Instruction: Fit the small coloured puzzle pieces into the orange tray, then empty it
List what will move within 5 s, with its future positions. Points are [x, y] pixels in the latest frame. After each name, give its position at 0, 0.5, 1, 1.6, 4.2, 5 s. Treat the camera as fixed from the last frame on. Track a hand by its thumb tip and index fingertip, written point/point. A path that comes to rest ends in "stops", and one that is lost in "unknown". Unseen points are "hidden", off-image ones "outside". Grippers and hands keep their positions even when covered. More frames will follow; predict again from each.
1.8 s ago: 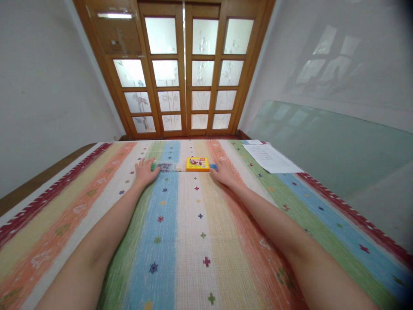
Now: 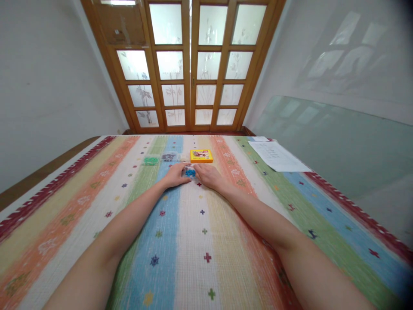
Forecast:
clear plastic box for blue pieces: [190, 171] [192, 164] [193, 163] [196, 164] hidden [227, 156]
left hand: [191, 180]/[192, 165] [190, 171]/[189, 156] [185, 167]/[185, 155] [184, 167]/[188, 155] [194, 181]/[195, 169] [195, 181]/[200, 178]
right hand: [196, 174]/[195, 173] [202, 166]/[197, 161] [205, 166]/[200, 159] [208, 167]/[203, 161] unknown

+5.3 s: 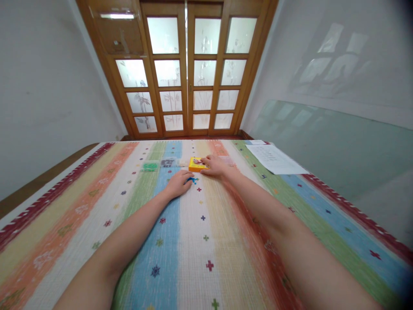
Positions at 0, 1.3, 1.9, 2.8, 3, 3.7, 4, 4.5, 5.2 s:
yellow-orange hinged plastic case: [198, 164] [201, 165] [197, 157] [201, 158] [201, 156] [203, 157] [198, 156] [191, 163] [188, 164]
left hand: [192, 182]/[196, 177] [189, 179]/[194, 172] [180, 169]/[182, 165] [179, 171]/[185, 170] [180, 171]/[187, 170] [182, 171]/[189, 166] [181, 167]/[184, 161] [184, 165]/[177, 154] [177, 162]/[178, 156]

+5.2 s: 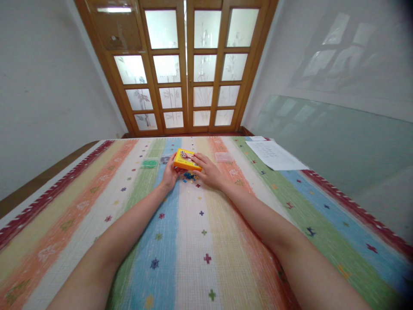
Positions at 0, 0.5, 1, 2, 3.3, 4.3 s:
yellow-orange hinged plastic case: [187, 160] [187, 162] [198, 153] [200, 157] stops
clear plastic box for pale pieces: [180, 160] [180, 160] [180, 160] [180, 160] [182, 166] [190, 168]
left hand: [176, 159]/[177, 153] [184, 163]/[180, 155] [182, 166]/[184, 162] [180, 171]/[183, 170] [186, 168]/[182, 159] [181, 170]/[186, 163]
right hand: [194, 172]/[190, 157] [198, 171]/[190, 159] [205, 163]/[199, 151] [204, 162]/[199, 155] [187, 170]/[185, 166] [199, 163]/[194, 162]

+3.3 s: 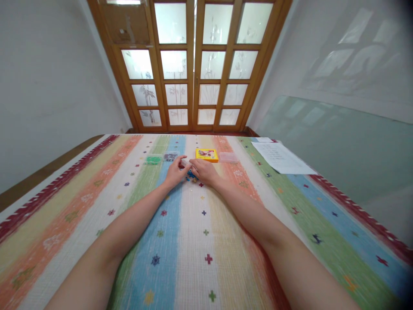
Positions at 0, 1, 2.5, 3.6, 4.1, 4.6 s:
clear plastic box for dark pieces: [170, 157] [170, 157] [169, 157] [173, 160] [185, 164] [189, 161]
small dark red puzzle pieces: [170, 157] [170, 157] [169, 157] [174, 160] [187, 167] [189, 167]
left hand: [190, 166]/[187, 157] [185, 168]/[191, 161] [169, 162]/[170, 156] [175, 160]/[174, 150] [185, 163]/[185, 154] [180, 169]/[184, 152]
right hand: [191, 168]/[189, 164] [204, 161]/[199, 160] [190, 158]/[187, 157] [177, 161]/[178, 156] [190, 163]/[188, 163] [199, 162]/[196, 158]

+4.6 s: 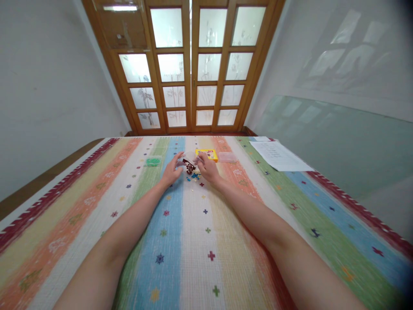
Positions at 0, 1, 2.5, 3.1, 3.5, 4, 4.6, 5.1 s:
clear plastic box for dark pieces: [189, 162] [188, 163] [168, 158] [175, 157] [175, 156] [174, 156] [174, 156] [169, 156]
small dark red puzzle pieces: [190, 167] [189, 177] stops
left hand: [181, 170]/[184, 153] [180, 166]/[184, 159] [166, 158]/[159, 153] [171, 157]/[164, 153] [172, 155]/[169, 155] [178, 160]/[179, 155] stops
right hand: [199, 162]/[196, 159] [197, 166]/[194, 164] [215, 154]/[214, 150] [220, 157]/[219, 156] [219, 161]/[216, 157] [216, 162]/[214, 159] [215, 164]/[212, 160] [211, 165]/[209, 162]

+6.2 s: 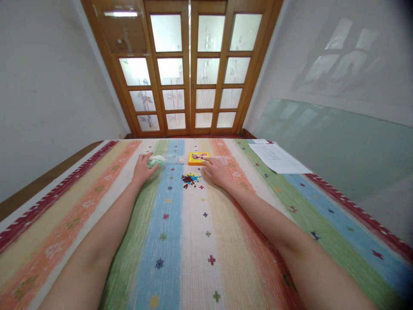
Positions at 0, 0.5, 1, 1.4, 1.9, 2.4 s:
clear plastic box for green pieces: [156, 160] [188, 173] [186, 173] [194, 176] [190, 169] [190, 170]
left hand: [158, 165]/[153, 154] [187, 178]/[185, 162] [190, 178]/[185, 165] [194, 184]/[190, 164] [183, 175]/[181, 158] [178, 176]/[182, 161]
right hand: [204, 169]/[200, 164] [193, 180]/[188, 171] [194, 178]/[191, 175] [204, 170]/[200, 168] [204, 170]/[199, 165] [204, 172]/[200, 168]

